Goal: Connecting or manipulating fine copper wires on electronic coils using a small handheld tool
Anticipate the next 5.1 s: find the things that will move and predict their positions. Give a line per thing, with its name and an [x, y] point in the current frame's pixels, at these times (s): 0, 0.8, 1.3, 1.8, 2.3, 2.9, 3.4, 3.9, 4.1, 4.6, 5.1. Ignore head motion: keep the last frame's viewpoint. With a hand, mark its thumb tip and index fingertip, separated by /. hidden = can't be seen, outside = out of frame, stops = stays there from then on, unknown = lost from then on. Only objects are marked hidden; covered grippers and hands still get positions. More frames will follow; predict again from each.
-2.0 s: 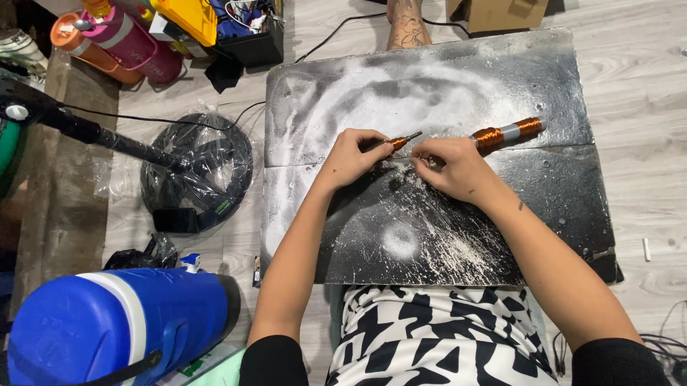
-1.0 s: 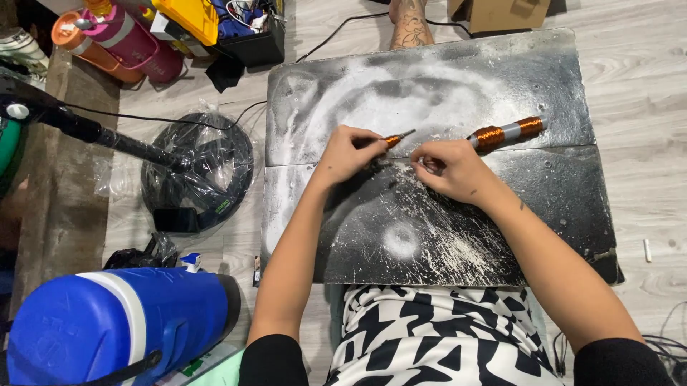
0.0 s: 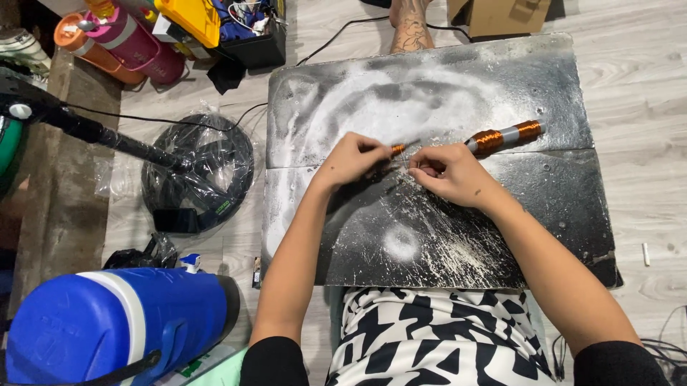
small dark tool wrapped in copper wire: [395, 150] [391, 198] [390, 195] [392, 192] [378, 131] [395, 199] [385, 150] [385, 148] [387, 173] [386, 142] [397, 186]
grey pipe spool of copper wire: [505, 137] [505, 137] [505, 137] [505, 137] [505, 137] [505, 137] [496, 149] [486, 162] [485, 169] stops
left hand: [388, 156]/[389, 164] [383, 191]/[386, 196] [383, 189]/[385, 195] [385, 186]/[386, 191] [370, 127]/[381, 130] [393, 196]/[390, 199] [383, 153]/[380, 160] [384, 151]/[379, 162] [389, 172]/[385, 179] [385, 145]/[382, 156] [393, 188]/[390, 193]
right hand: [415, 169]/[413, 167] [412, 170]/[406, 166] [409, 170]/[403, 168] [408, 174]/[403, 173] [418, 150]/[413, 143] [412, 163]/[408, 162] [409, 173]/[402, 172] [411, 173]/[407, 172] [410, 168]/[403, 165] [410, 170]/[404, 169] [415, 164]/[414, 162]

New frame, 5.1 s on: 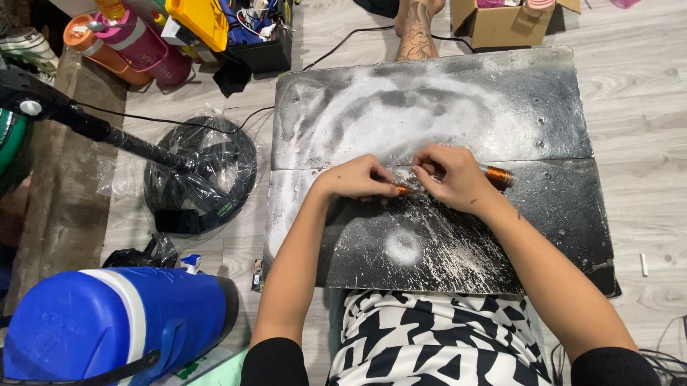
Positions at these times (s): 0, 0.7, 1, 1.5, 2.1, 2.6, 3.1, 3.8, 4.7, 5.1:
small dark tool wrapped in copper wire: [398, 190] [400, 181] [394, 162] [396, 155] [403, 160] [402, 163] [401, 156] [402, 149] [390, 156] [395, 172]
grey pipe spool of copper wire: [483, 174] [468, 158] [465, 159] [458, 158] [458, 155] [459, 151] [459, 147] [461, 146] [448, 137] [448, 139]
left hand: [394, 192]/[391, 196] [396, 184]/[388, 192] [387, 168]/[389, 173] [389, 161]/[388, 168] [396, 169]/[396, 170] [402, 172]/[403, 162] [405, 173]/[406, 151] [407, 158]/[412, 149] [399, 167]/[394, 160] [397, 183]/[398, 175]
right hand: [416, 168]/[415, 166] [416, 169]/[414, 166] [415, 175]/[409, 173] [414, 179]/[411, 178] [418, 173]/[415, 171] [423, 166]/[416, 161] [425, 159]/[418, 152] [424, 151]/[422, 151] [414, 163]/[412, 161] [414, 162]/[408, 161]

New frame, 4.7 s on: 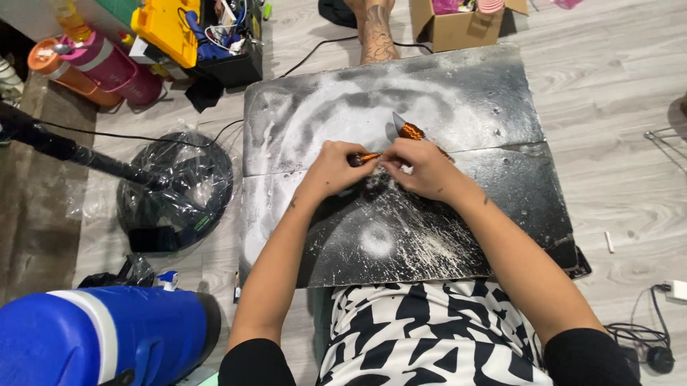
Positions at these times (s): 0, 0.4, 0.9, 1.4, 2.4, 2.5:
small dark tool wrapped in copper wire: [365, 158] [370, 172] [364, 157] [376, 182] [386, 172] [386, 180]
grey pipe spool of copper wire: [419, 137] [418, 139] [414, 137] [435, 141] stops
left hand: [374, 167]/[369, 162] [372, 182]/[373, 175] [370, 165]/[363, 164] [376, 185]/[376, 186] [386, 173]/[386, 165] [389, 179]/[386, 173]
right hand: [388, 162]/[386, 161] [387, 162]/[382, 161] [384, 168]/[380, 167] [387, 163]/[380, 159] [405, 162]/[405, 154] [407, 159]/[410, 152]

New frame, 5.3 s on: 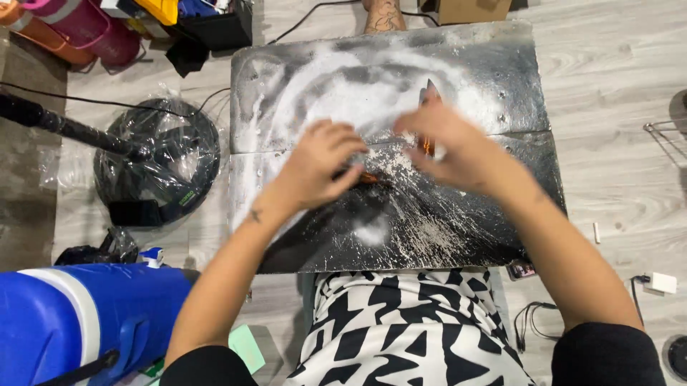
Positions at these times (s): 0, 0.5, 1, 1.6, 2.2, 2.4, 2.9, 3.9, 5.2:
small dark tool wrapped in copper wire: [365, 178] [373, 176] [367, 158] [352, 114] [374, 159] [370, 125] [369, 152] [370, 148] [366, 133]
grey pipe spool of copper wire: [428, 129] [428, 129] [428, 129] [428, 129] [428, 129] [433, 116] [436, 109] hidden [452, 181]
left hand: [364, 164]/[366, 147] [377, 180]/[374, 166] [369, 162]/[367, 150] [362, 116]/[363, 129] [375, 169]/[375, 174] [371, 139]/[372, 147] [368, 159]/[375, 169] [367, 153]/[375, 165] [375, 135]/[367, 154]
right hand: [413, 149]/[405, 127] [390, 175]/[386, 169] [389, 164]/[383, 158] [379, 130]/[369, 130] [385, 133]/[384, 131] [384, 136]/[383, 135] [387, 136]/[379, 134] [384, 142]/[379, 142] [384, 148]/[378, 146]

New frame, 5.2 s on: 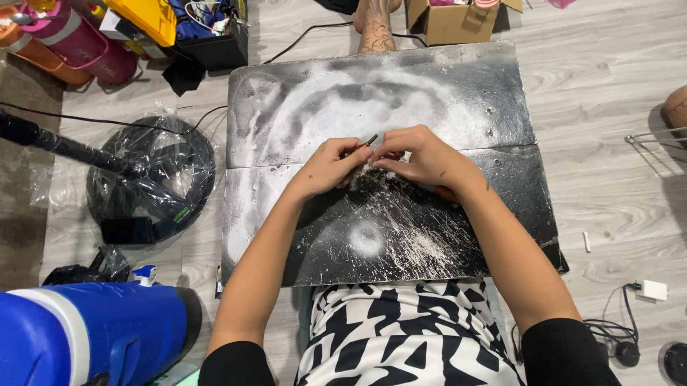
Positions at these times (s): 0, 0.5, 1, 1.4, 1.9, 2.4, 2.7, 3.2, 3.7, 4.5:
small dark tool wrapped in copper wire: [361, 148] [357, 146] [353, 142] [343, 137] [336, 131] [324, 127] [310, 120] [272, 110] [206, 112] [350, 152]
grey pipe spool of copper wire: [442, 192] [440, 189] [432, 181] [436, 158] [451, 131] [450, 139] [452, 133] [450, 126] [455, 120] [457, 118]
left hand: [368, 150]/[362, 168] [369, 147]/[361, 166] [366, 142]/[358, 161] [357, 135]/[355, 153] [348, 130]/[345, 150] [333, 124]/[331, 145] [319, 119]/[320, 135] [276, 109]/[280, 122] [215, 100]/[219, 112] [363, 152]/[356, 162]
right hand: [378, 162]/[372, 160] [413, 172]/[421, 161] [427, 190]/[424, 173] [432, 174]/[426, 150] [445, 139]/[452, 113] [459, 134]/[468, 113] [468, 126]/[472, 112] [467, 129]/[471, 112] [466, 136]/[480, 119] [369, 164]/[372, 154]

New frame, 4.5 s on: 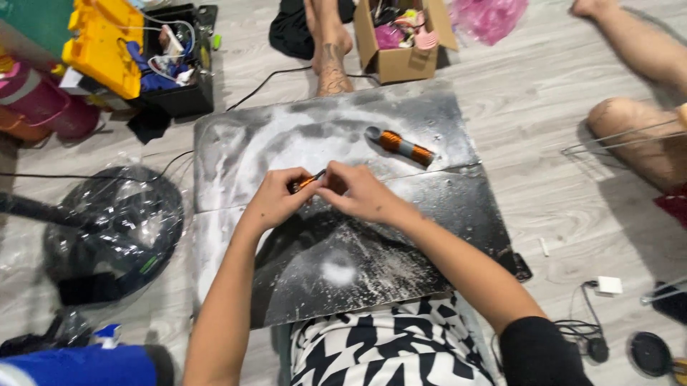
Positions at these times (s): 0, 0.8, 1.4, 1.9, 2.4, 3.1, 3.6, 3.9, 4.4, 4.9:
small dark tool wrapped in copper wire: [305, 183] [323, 206] [308, 181] [319, 197] [326, 217] [317, 198] [319, 190] [317, 201] [314, 188] [330, 225]
grey pipe spool of copper wire: [401, 147] [401, 147] [401, 147] [401, 147] [401, 147] [401, 147] [401, 147] [401, 147] [394, 156] [397, 169]
left hand: [317, 182]/[312, 192] [330, 217]/[322, 221] [311, 194]/[313, 202] [318, 206]/[319, 219] [323, 220]/[327, 231] [313, 204]/[324, 210] [319, 197]/[321, 212] [314, 207]/[321, 219] [314, 195]/[316, 209] [320, 225]/[328, 237]
right hand: [323, 192]/[325, 183] [335, 189]/[336, 187] [331, 193]/[329, 192] [330, 197]/[330, 197] [330, 194]/[327, 193] [332, 192]/[326, 189] [331, 200]/[329, 202] [335, 194]/[332, 194] [333, 207]/[332, 206] [331, 193]/[325, 193]

